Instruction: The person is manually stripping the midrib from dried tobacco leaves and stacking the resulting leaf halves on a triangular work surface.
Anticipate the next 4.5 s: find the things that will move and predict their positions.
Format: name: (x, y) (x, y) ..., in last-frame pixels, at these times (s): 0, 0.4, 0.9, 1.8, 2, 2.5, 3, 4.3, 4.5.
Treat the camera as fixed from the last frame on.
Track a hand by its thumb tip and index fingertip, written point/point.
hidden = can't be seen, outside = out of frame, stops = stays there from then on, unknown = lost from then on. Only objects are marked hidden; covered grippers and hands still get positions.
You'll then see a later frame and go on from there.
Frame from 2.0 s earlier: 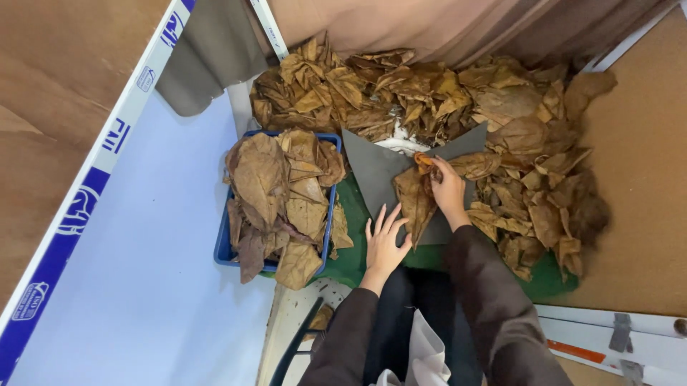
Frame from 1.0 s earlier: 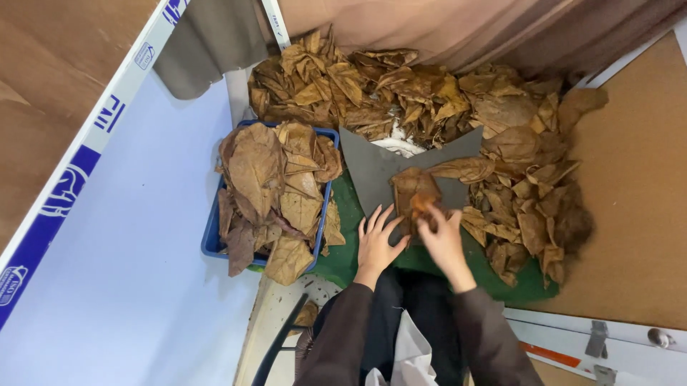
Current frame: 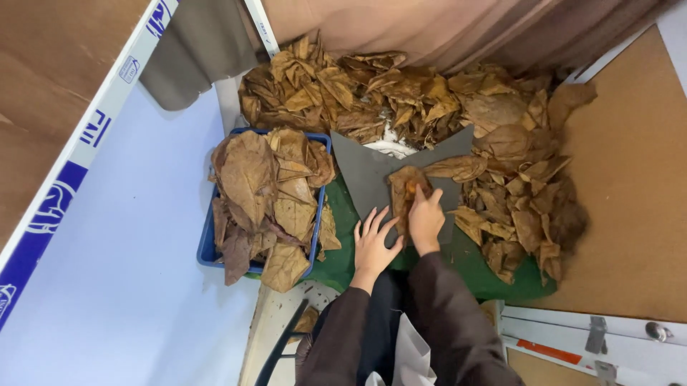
orange-brown wiping rag: (415, 190) (403, 224) (423, 166) (403, 223) (409, 187) (394, 202) (393, 213) (390, 188) (383, 175)
left hand: (401, 238)/(398, 219) (399, 239)/(396, 220) (400, 235)/(397, 219) (396, 231)/(395, 221) (397, 232)/(398, 219) (388, 229)/(386, 211) (414, 229)/(410, 220) (401, 205)/(396, 201) (381, 170)/(375, 168)
right hand: (417, 199)/(418, 185) (409, 232)/(409, 220) (427, 171)/(427, 163) (408, 230)/(410, 222) (412, 198)/(414, 192) (405, 202)/(405, 201) (415, 210)/(421, 213) (417, 221)/(418, 230) (416, 222)/(419, 231)

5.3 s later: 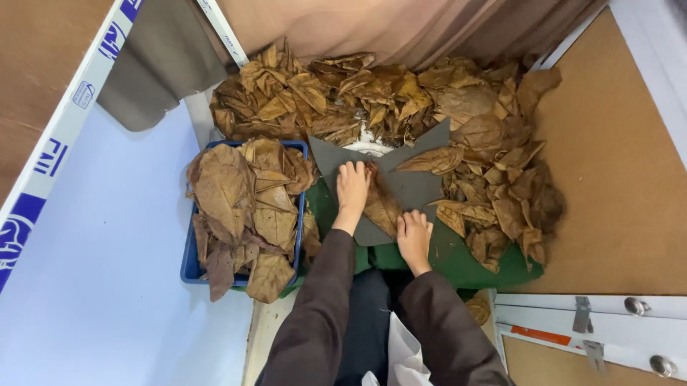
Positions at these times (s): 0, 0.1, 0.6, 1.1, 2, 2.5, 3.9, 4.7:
broad brown tobacco leaf: (381, 205) (381, 204) (383, 205) (389, 208) (387, 192) (388, 183) (388, 197) (385, 195)
orange-brown wiping rag: (367, 172) (368, 167) (367, 166) (376, 180) (399, 218) (397, 204) (365, 177) (361, 173)
left hand: (370, 174)/(360, 171) (371, 170)/(359, 167) (368, 170)/(359, 166) (382, 190)/(373, 185) (404, 225)/(390, 221) (402, 209)/(388, 207) (367, 180)/(356, 176) (364, 180)/(354, 177)
right hand: (399, 218)/(402, 227) (400, 217)/(403, 227) (403, 216)/(404, 226) (403, 218)/(405, 229) (404, 226)/(410, 222) (404, 232)/(410, 227) (399, 221)/(407, 223) (400, 221)/(406, 228)

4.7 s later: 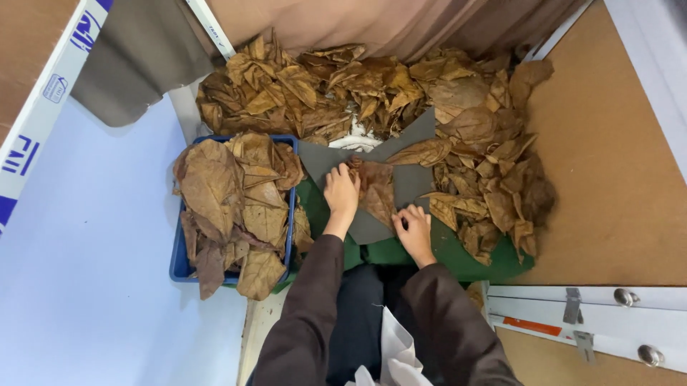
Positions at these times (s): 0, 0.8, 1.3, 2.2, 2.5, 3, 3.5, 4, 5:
orange-brown wiping rag: (353, 168) (375, 172) (359, 156) (369, 174) (403, 194) (388, 211) (377, 168) (385, 202) (374, 162)
left hand: (356, 175)/(346, 173) (384, 184)/(372, 181) (362, 163)/(350, 162) (374, 175)/(361, 174) (388, 201)/(390, 196) (378, 230)/(374, 211) (371, 228)/(374, 212) (381, 227)/(372, 212) (380, 225)/(372, 209)
right hand: (393, 217)/(399, 224) (399, 215)/(400, 223) (399, 213)/(400, 222) (391, 219)/(400, 225) (394, 210)/(416, 185) (383, 229)/(393, 207) (384, 173)/(375, 163) (393, 216)/(384, 200) (379, 168)/(372, 158)

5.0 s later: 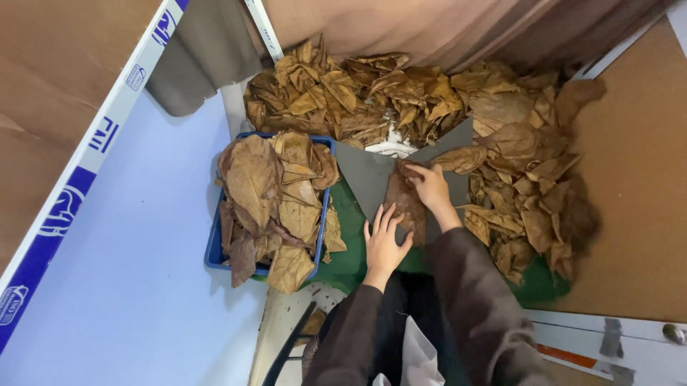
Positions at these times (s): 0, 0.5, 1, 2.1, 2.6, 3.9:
broad brown tobacco leaf: (405, 202) (399, 197) (408, 195) (403, 199) (400, 208) (255, 182)
orange-brown wiping rag: (408, 170) (406, 178) (417, 224) (415, 163) (441, 201) (446, 202)
narrow golden tobacco leaf: (462, 160) (462, 160) (462, 160) (462, 160) (462, 160) (462, 178)
left hand: (410, 233)/(403, 217) (410, 234)/(399, 210) (409, 235)/(398, 208) (410, 234)/(396, 209) (393, 237)/(383, 218) (426, 182)/(426, 180)
right hand: (413, 177)/(406, 166) (409, 184)/(401, 173) (420, 237)/(413, 222) (417, 172)/(416, 157) (442, 215)/(442, 197) (444, 215)/(446, 196)

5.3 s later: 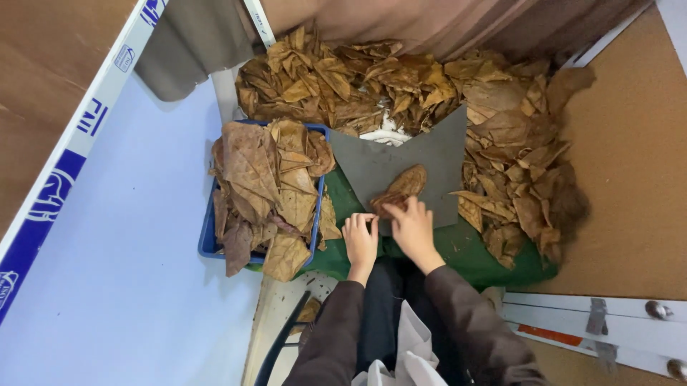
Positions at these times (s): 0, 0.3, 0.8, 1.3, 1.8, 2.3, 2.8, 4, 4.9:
orange-brown wiping rag: (388, 204) (428, 176) (385, 189) (375, 201) (392, 173) (435, 158) (377, 196) (373, 204) (422, 176)
right hand: (395, 222)/(386, 209) (429, 188)/(425, 177) (396, 203)/(388, 192) (384, 216)/(378, 205) (397, 188)/(397, 174) (441, 163)/(443, 158) (389, 210)/(383, 198) (382, 219)/(376, 206) (429, 192)/(429, 178)

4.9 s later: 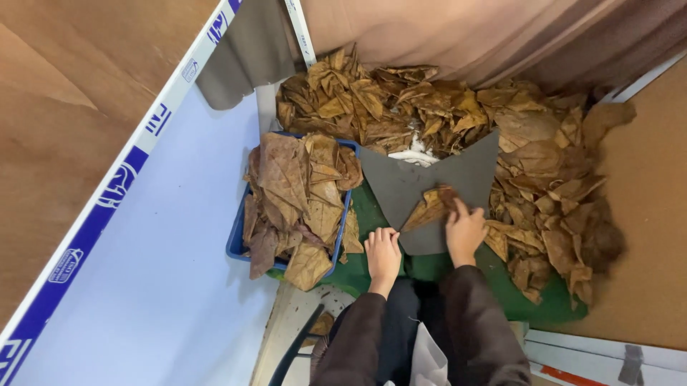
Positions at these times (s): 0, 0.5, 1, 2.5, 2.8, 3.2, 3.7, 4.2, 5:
orange-brown wiping rag: (449, 198) (460, 196) (458, 197) (449, 190) (456, 194) (425, 220) (441, 199) (451, 195) (413, 224)
narrow golden tobacco leaf: (427, 209) (395, 186) (246, 190) stops
small oval tobacco leaf: hidden hidden hidden (517, 141) (433, 212) (428, 211) (422, 217) (425, 215) (431, 210)
left hand: (398, 234)/(394, 236) (355, 228)/(359, 230) (252, 238)/(248, 243) (511, 168)/(499, 159) (421, 232)/(406, 202) (411, 235)/(412, 225) (405, 237)/(396, 236) stops
right hand: (455, 215)/(456, 202) (462, 212)/(467, 198) (461, 211)/(466, 198) (454, 215)/(459, 209) (456, 213)/(462, 199) (433, 239)/(422, 228) (445, 215)/(440, 204) (447, 204)/(448, 199) (418, 236)/(414, 228)

